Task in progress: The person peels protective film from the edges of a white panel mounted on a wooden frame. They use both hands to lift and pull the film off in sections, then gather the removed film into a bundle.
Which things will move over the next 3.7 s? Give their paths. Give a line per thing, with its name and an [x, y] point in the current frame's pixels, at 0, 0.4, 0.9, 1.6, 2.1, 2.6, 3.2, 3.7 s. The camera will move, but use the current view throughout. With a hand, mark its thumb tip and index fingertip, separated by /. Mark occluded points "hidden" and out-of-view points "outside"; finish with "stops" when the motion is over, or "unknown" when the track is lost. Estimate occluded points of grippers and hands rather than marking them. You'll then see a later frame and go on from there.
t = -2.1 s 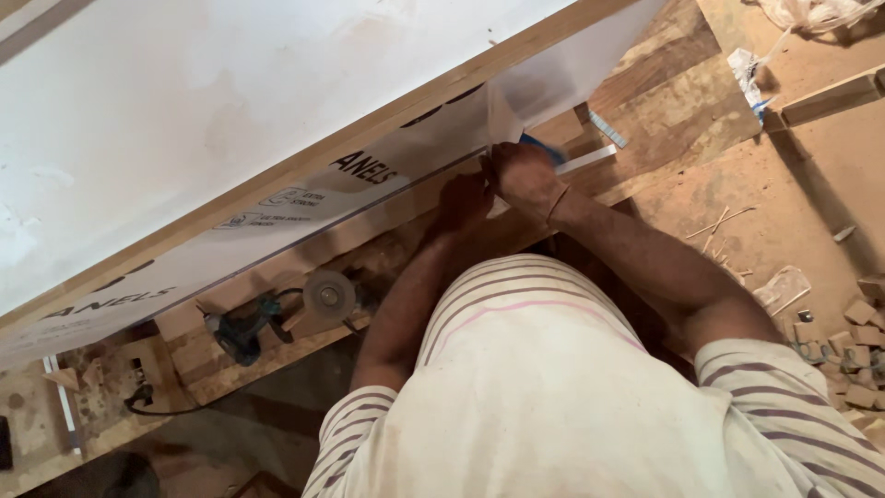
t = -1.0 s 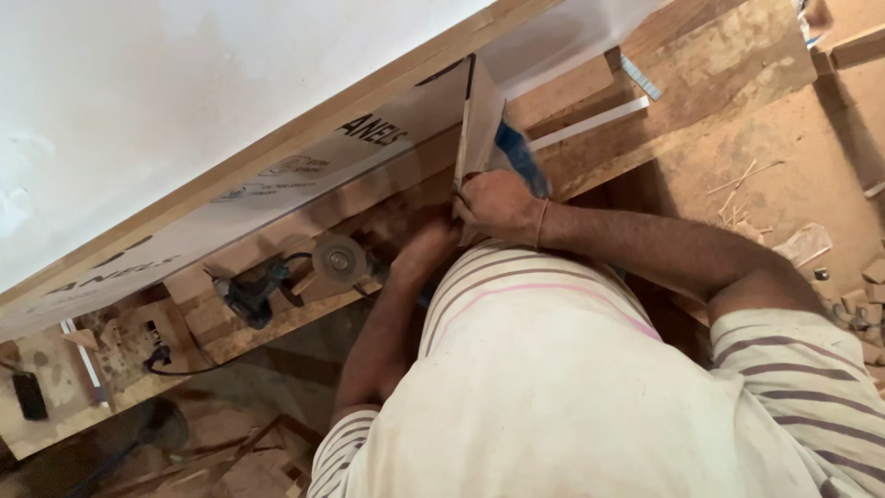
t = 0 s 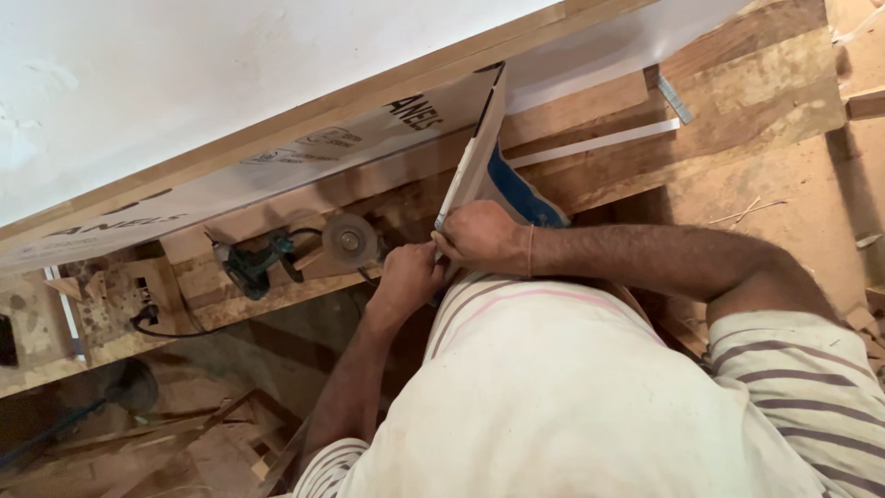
printed protective plastic film: [478, 163] [465, 178] [445, 195] [428, 217] [447, 222] [445, 233] [431, 203] [444, 184]
left hand: [445, 261]/[435, 265] [429, 283]/[421, 287] [407, 312]/[402, 313] [386, 340]/[382, 341] [424, 332]/[421, 331] [430, 330]/[428, 323] [390, 291]/[389, 278] [434, 201]/[426, 205]
right hand: [438, 241]/[455, 241] [421, 263]/[444, 263] [399, 290]/[424, 288] [379, 323]/[396, 316] [436, 198]/[455, 197] [457, 192]/[477, 161] [446, 194]/[411, 197] [433, 216]/[428, 213]

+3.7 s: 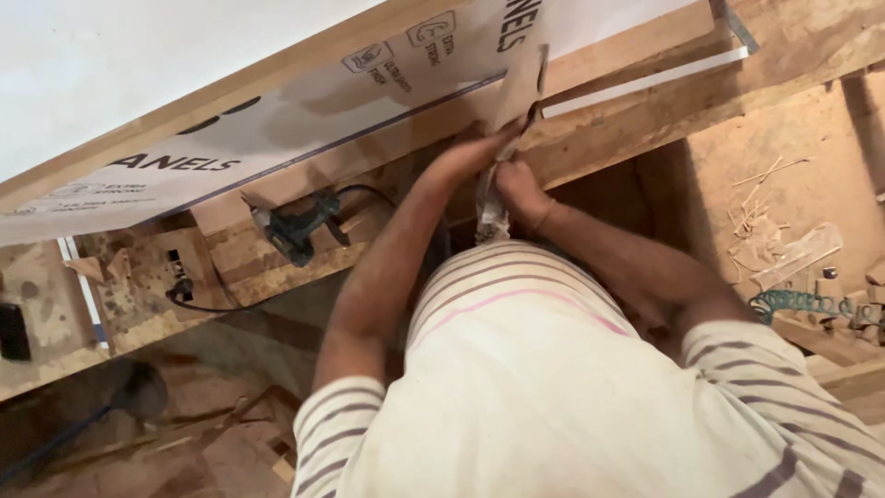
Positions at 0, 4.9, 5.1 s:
printed protective plastic film: [512, 125] [295, 202] [300, 205]
left hand: [511, 135]/[494, 147] [197, 289]/[200, 286] [205, 294]/[208, 291]

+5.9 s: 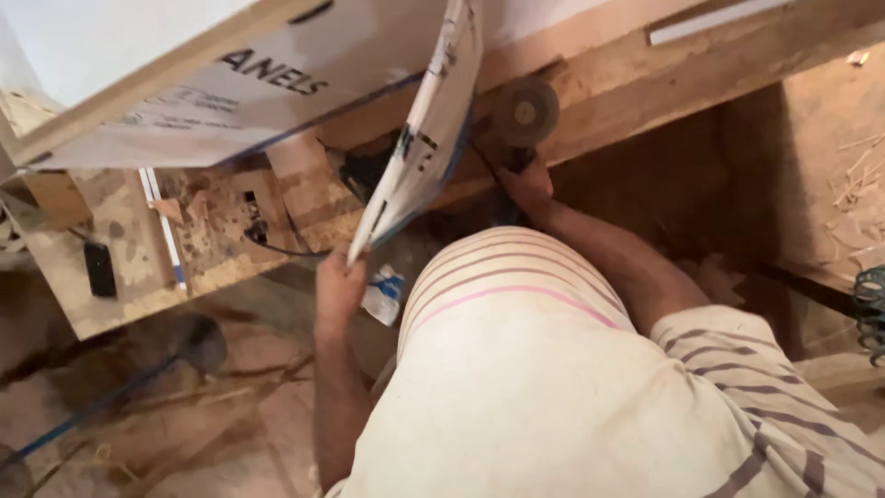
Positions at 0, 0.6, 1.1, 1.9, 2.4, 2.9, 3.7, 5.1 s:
printed protective plastic film: [422, 138] [426, 129] [421, 133] [445, 118] [441, 71] [446, 87] [437, 82] [330, 145]
angle grinder: [517, 155] [580, 123] [587, 103] stops
left hand: [363, 253]/[360, 250] [350, 224]/[345, 225] [337, 220]/[337, 233] [361, 160]/[358, 169] [458, 73]/[461, 91] [460, 64]/[453, 64] [440, 93]/[431, 89] [288, 225]/[293, 209]
right hand: [498, 170]/[524, 149] [562, 119]/[590, 125] [564, 105]/[594, 105] [502, 22]/[512, 28] [433, 116]/[442, 94] [480, 113]/[486, 102] [456, 65]/[433, 80] [314, 216]/[310, 207]

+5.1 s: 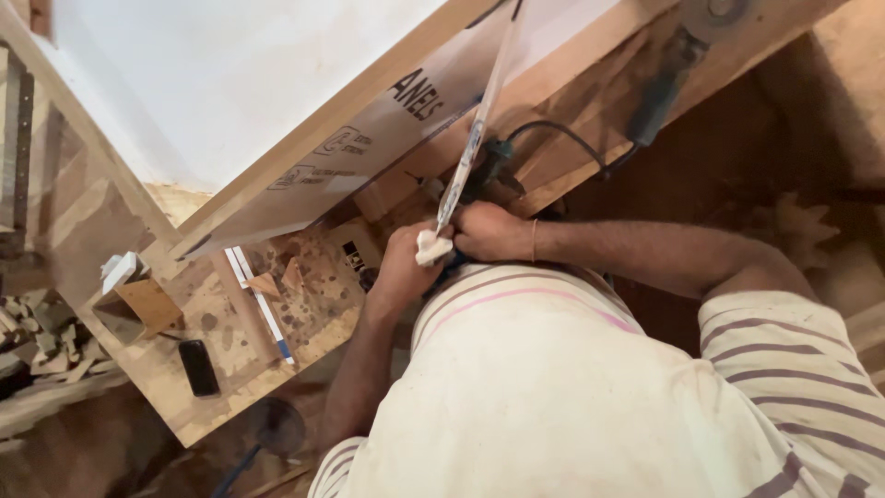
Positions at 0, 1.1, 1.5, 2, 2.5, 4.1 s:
printed protective plastic film: [467, 159] [407, 222] [400, 230] [395, 225] [408, 222] [430, 159]
left hand: [447, 250]/[451, 231] [362, 336]/[362, 322] [356, 324]/[354, 312] [373, 298]/[369, 314] [395, 259]/[397, 255] [435, 174]/[427, 180]
right hand: [455, 239]/[444, 231] [378, 316]/[373, 315] [386, 290]/[388, 289] [430, 169]/[402, 197] [413, 203]/[405, 206] unknown

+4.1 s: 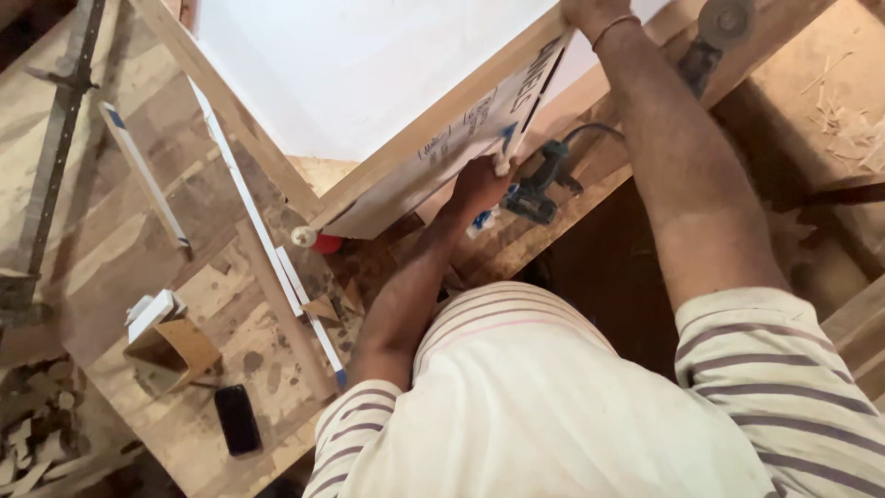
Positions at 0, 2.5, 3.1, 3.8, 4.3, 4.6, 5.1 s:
printed protective plastic film: [509, 145] [445, 238] [453, 235] [417, 233] [404, 247] [389, 270] [355, 303]
left hand: [518, 157]/[502, 168] [422, 331]/[415, 334] [442, 328]/[432, 341] [396, 320]/[389, 319] [361, 336]/[358, 335] [333, 365]/[323, 369] [280, 446]/[276, 447]

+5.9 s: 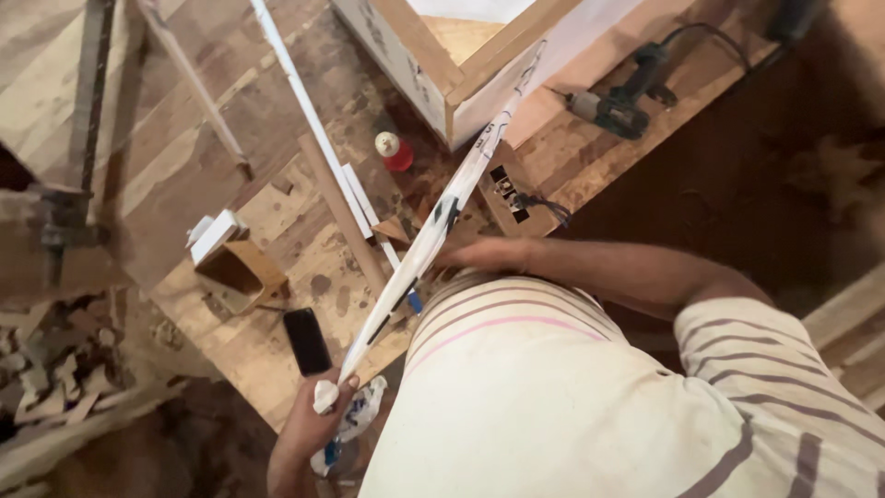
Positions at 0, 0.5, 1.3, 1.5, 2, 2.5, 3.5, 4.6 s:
printed protective plastic film: [431, 235] [436, 229] [501, 155] [496, 161] [498, 163] [473, 171] [420, 240] [469, 334]
left hand: [356, 381]/[350, 399] [402, 367]/[393, 376] [496, 139]/[508, 149] [488, 142]/[495, 156] [513, 156]/[518, 160] [481, 178]/[473, 173] [408, 284]/[404, 289] [443, 427]/[429, 417]
right hand: [433, 250]/[422, 269] [442, 193]/[435, 195] [499, 207]/[503, 195] [492, 217]/[499, 202] [491, 216]/[495, 209] [473, 263]/[479, 249] [509, 265]/[517, 262] [498, 270]/[482, 253]

